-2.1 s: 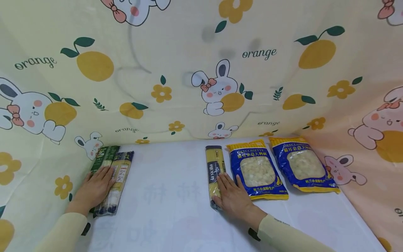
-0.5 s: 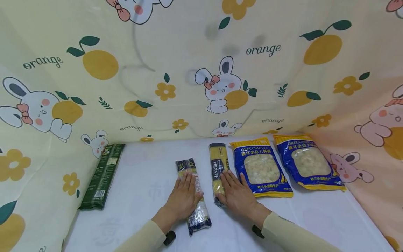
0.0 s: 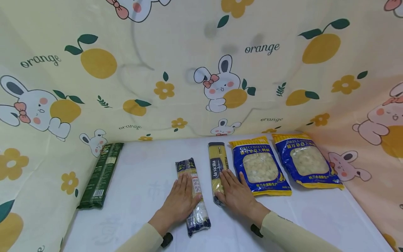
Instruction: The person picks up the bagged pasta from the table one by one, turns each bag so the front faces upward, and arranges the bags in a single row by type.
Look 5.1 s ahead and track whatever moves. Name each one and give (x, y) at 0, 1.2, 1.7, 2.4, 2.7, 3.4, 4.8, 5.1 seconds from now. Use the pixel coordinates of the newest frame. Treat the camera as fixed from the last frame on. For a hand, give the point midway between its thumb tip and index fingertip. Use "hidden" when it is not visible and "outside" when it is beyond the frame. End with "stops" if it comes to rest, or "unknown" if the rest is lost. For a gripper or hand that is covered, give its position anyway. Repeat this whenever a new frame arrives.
clear spaghetti bag with dark ends: (193, 195) (192, 196) (192, 195) (196, 177) (198, 175) (193, 179) (194, 185) (193, 186)
left hand: (199, 185) (195, 162) (195, 155) (202, 142) (201, 137) (194, 144) (196, 147) (199, 168)
right hand: (222, 182) (207, 220) (207, 218) (208, 206) (209, 202) (204, 201) (205, 200) (217, 186)

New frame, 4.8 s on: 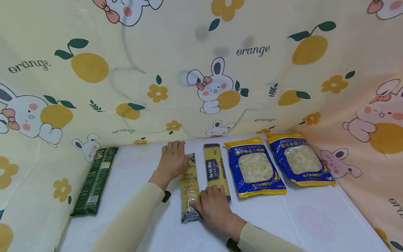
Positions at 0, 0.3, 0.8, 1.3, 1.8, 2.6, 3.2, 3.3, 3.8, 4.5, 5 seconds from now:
clear spaghetti bag with dark ends: (190, 188) (190, 188) hidden hidden hidden (194, 175) stops
green spaghetti bag: (96, 181) (96, 181) (96, 181) (96, 181) (96, 181) (96, 181) (96, 180) (96, 180) (100, 180) (138, 182) (165, 190)
left hand: (191, 149) (195, 170) unknown
right hand: (201, 202) (213, 188) (218, 182) stops

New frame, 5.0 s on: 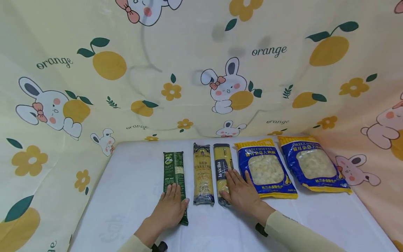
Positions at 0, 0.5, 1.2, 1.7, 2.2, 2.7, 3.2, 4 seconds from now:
green spaghetti bag: (175, 187) (177, 190) (176, 190) (176, 190) (174, 189) (177, 182) (183, 179) (180, 187)
left hand: (187, 192) (184, 194) (182, 155) (182, 156) (175, 148) (179, 143) (179, 138) (174, 145)
right hand: (227, 181) (228, 182) (195, 215) (194, 215) (194, 214) (192, 207) (195, 208) (189, 211)

